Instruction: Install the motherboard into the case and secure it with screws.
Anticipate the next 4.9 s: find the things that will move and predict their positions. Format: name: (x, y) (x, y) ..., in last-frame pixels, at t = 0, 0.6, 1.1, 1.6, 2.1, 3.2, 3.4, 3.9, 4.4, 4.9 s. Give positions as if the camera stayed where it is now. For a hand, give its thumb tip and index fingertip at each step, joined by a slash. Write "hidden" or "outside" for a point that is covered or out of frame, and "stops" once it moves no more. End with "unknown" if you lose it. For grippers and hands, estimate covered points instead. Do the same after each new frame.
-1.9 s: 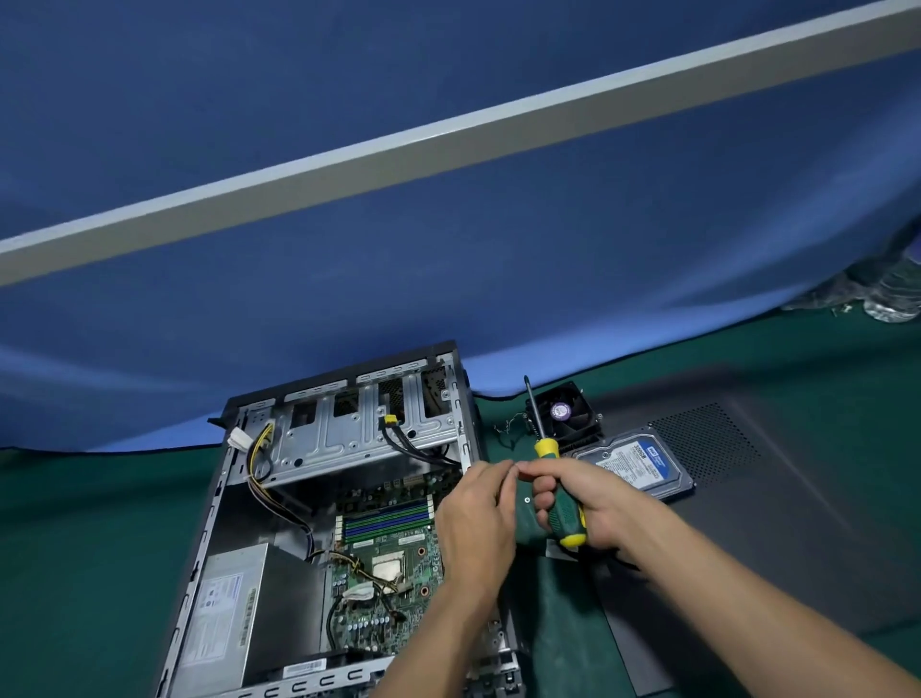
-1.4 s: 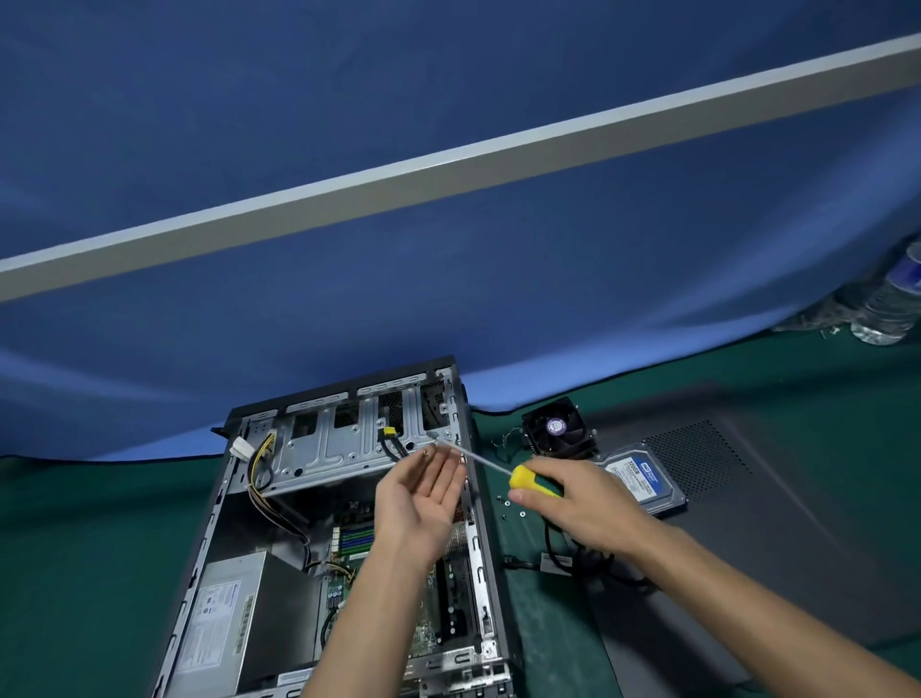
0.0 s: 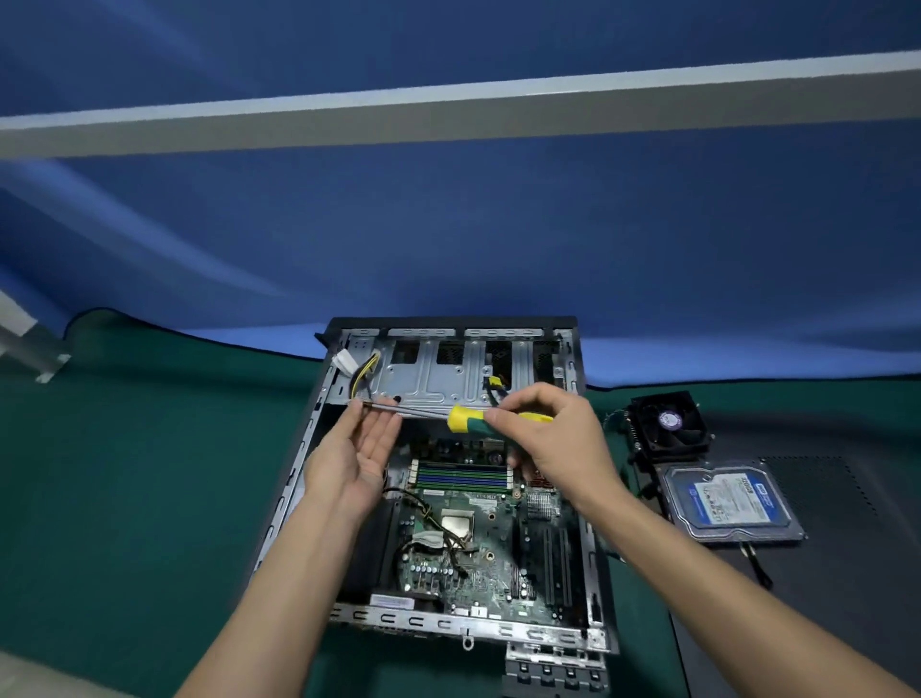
yellow and green screwdriver: (460, 419) (456, 471) (409, 531) (392, 546) (380, 551) (374, 562) (379, 556) (375, 558) (362, 558) (351, 563)
small silver screw: (361, 404) (383, 488) (351, 564) (344, 574) (341, 575) (336, 586) (338, 581) (337, 582) hidden hidden
left hand: (366, 401)/(379, 401) (341, 429)/(359, 436) (367, 446)/(379, 454) (368, 450)/(380, 455) (368, 449)/(378, 455) stops
right hand: (485, 415)/(498, 417) (476, 456)/(484, 458) (422, 516)/(427, 512) (403, 532)/(403, 526) (376, 531)/(387, 523) (374, 537)/(381, 534) (381, 533)/(387, 530) (375, 533)/(382, 529) (355, 546)/(366, 517) (341, 526)/(366, 514)

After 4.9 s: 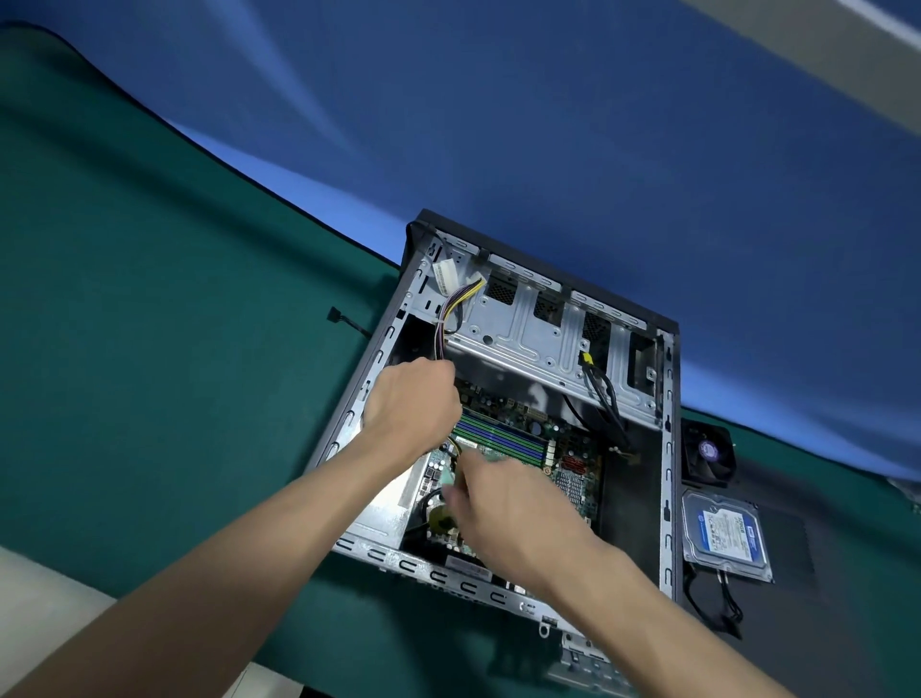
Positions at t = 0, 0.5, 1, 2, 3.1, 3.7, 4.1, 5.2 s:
left hand: (437, 376)/(440, 386) (437, 377)/(440, 389) (438, 378)/(438, 394) (434, 380)/(435, 398) stops
right hand: (439, 475)/(456, 465) (443, 478)/(459, 468) (449, 476)/(470, 466) (446, 475)/(464, 469) (439, 481)/(466, 463) (432, 504)/(441, 469) (426, 481)/(450, 465) (444, 513)/(457, 488)

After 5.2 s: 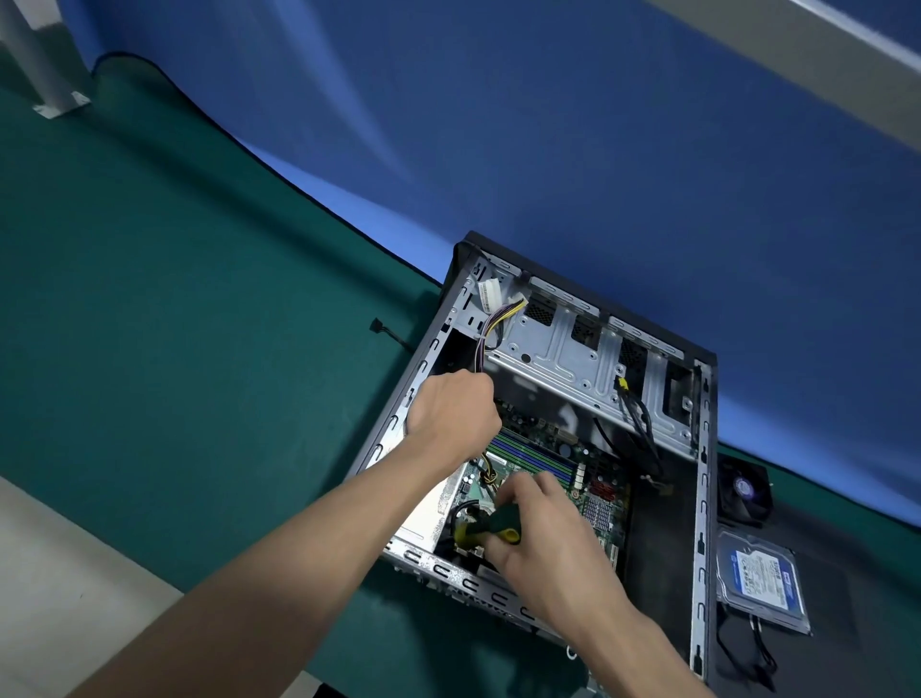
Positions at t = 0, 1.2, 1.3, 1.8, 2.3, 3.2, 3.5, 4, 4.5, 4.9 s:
yellow and green screwdriver: (466, 533) (483, 536) (483, 537) (484, 536) (475, 538) (495, 547) (588, 544) (823, 613) (765, 573) (681, 518)
left hand: (472, 396)/(471, 414) (473, 395)/(471, 414) (474, 396)/(471, 414) (475, 396)/(471, 414) (474, 396)/(472, 414) (483, 396)/(478, 409) (489, 398)/(487, 406) (677, 507)/(676, 522) (707, 512)/(732, 545) (702, 507)/(723, 538)
right hand: (479, 523)/(492, 498) (497, 528)/(505, 514) (499, 529)/(506, 515) (500, 532)/(509, 522) (472, 509)/(497, 504) (528, 523)/(528, 526) (589, 553)/(617, 552) (778, 598)/(796, 635) (730, 557)/(728, 554) (662, 522)/(664, 535)

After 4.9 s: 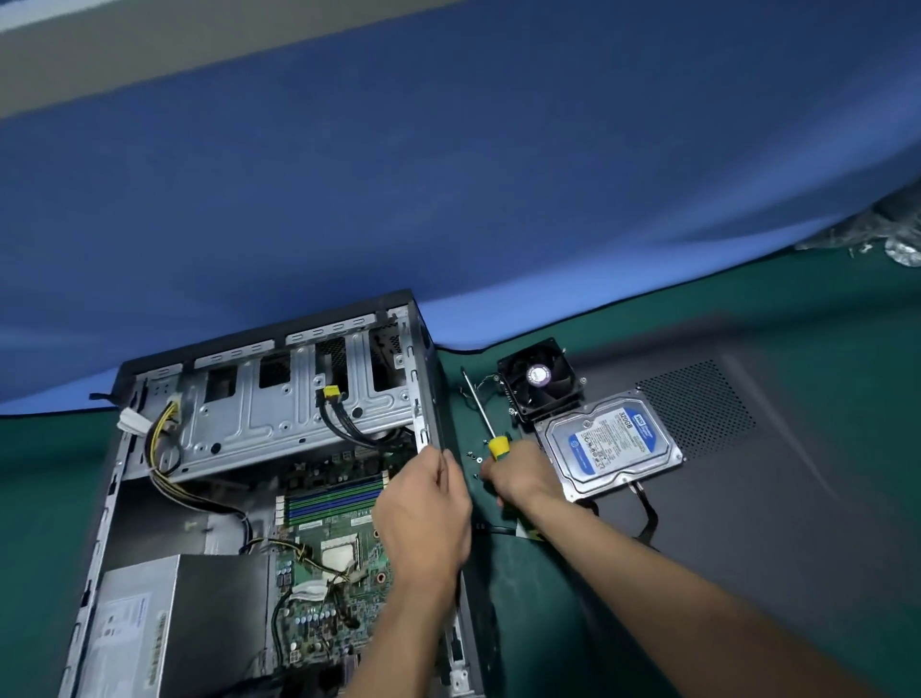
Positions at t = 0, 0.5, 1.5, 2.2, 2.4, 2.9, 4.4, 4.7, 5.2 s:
yellow and green screwdriver: (499, 448) (491, 453) (531, 431) (506, 404) (513, 417) (500, 454) (217, 523) (120, 496) (162, 505)
small silver screw: (475, 476) (475, 472) (475, 463) (442, 397) (445, 408) (304, 404) (104, 514) (72, 515) (88, 538)
left hand: (446, 457)/(434, 496) (453, 459)/(434, 490) (443, 449)/(434, 494) (440, 412)/(467, 421) (440, 414)/(475, 443) (306, 419)/(324, 415) (121, 499)/(127, 499) (124, 494)/(132, 493) (203, 492)/(226, 489)
right hand: (486, 465)/(488, 478) (468, 467)/(484, 476) (485, 446)/(490, 454) (428, 402)/(438, 419) (434, 408)/(448, 435) (472, 469)/(500, 461) (218, 539)/(216, 501) (158, 442)/(155, 453) (190, 450)/(188, 474)

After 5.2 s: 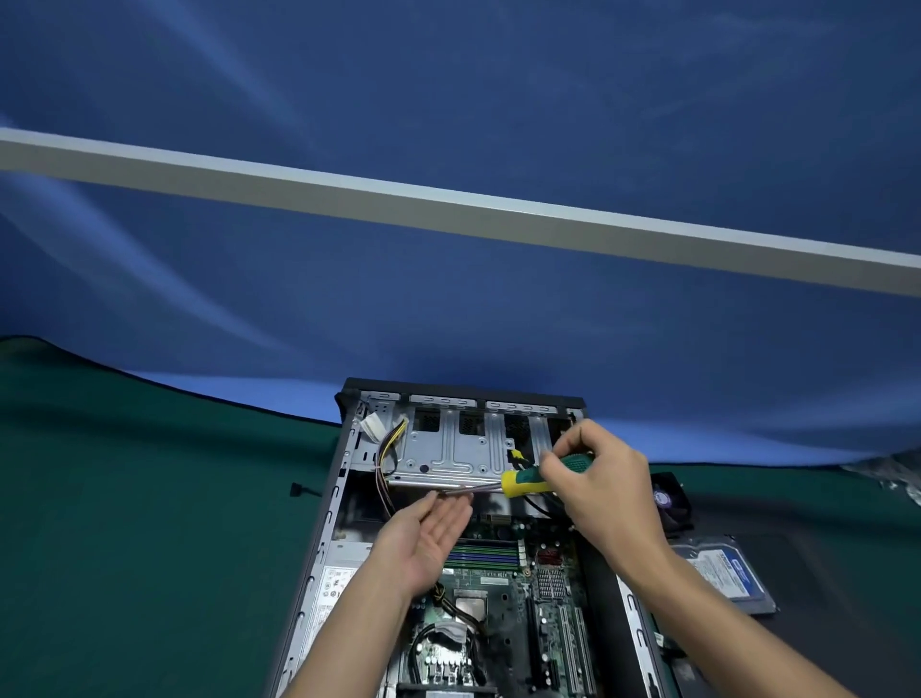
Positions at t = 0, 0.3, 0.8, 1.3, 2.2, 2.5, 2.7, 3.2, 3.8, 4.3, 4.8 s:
yellow and green screwdriver: (512, 484) (512, 484) (467, 514) (446, 525) (425, 529) (421, 525) (421, 525) (423, 521) (418, 521) (416, 524) (423, 527)
small silver screw: (437, 492) (447, 499) (415, 543) hidden hidden hidden hidden hidden hidden hidden hidden
left hand: (446, 496)/(460, 500) (408, 496)/(425, 506) (393, 502)/(396, 516) (378, 505)/(384, 508) (381, 502)/(384, 510) (380, 504)/(383, 510) (378, 505)/(383, 510) (373, 499)/(381, 496) (375, 506)/(382, 510) stops
right hand: (541, 452)/(557, 466) (539, 453)/(551, 463) (481, 484)/(490, 489) (450, 494)/(460, 501) (417, 500)/(427, 501) (411, 487)/(420, 487) (414, 486)/(421, 485) (402, 471)/(425, 468) (410, 495)/(413, 468) (403, 493)/(417, 464) (418, 496)/(428, 468)

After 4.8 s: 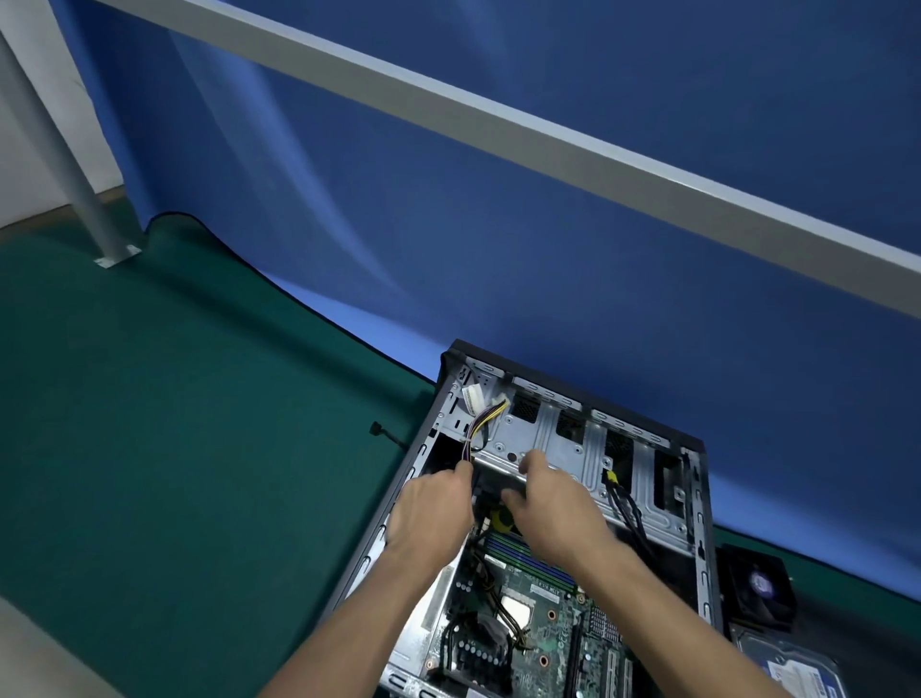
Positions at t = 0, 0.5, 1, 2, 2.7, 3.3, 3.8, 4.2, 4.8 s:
right hand: (505, 487)/(521, 461) (511, 489)/(527, 489) (516, 484)/(532, 486) (505, 493)/(523, 492) (504, 497)/(515, 496) (500, 503)/(516, 488) (500, 495)/(516, 489) (512, 495)/(530, 482) (507, 484)/(523, 483)

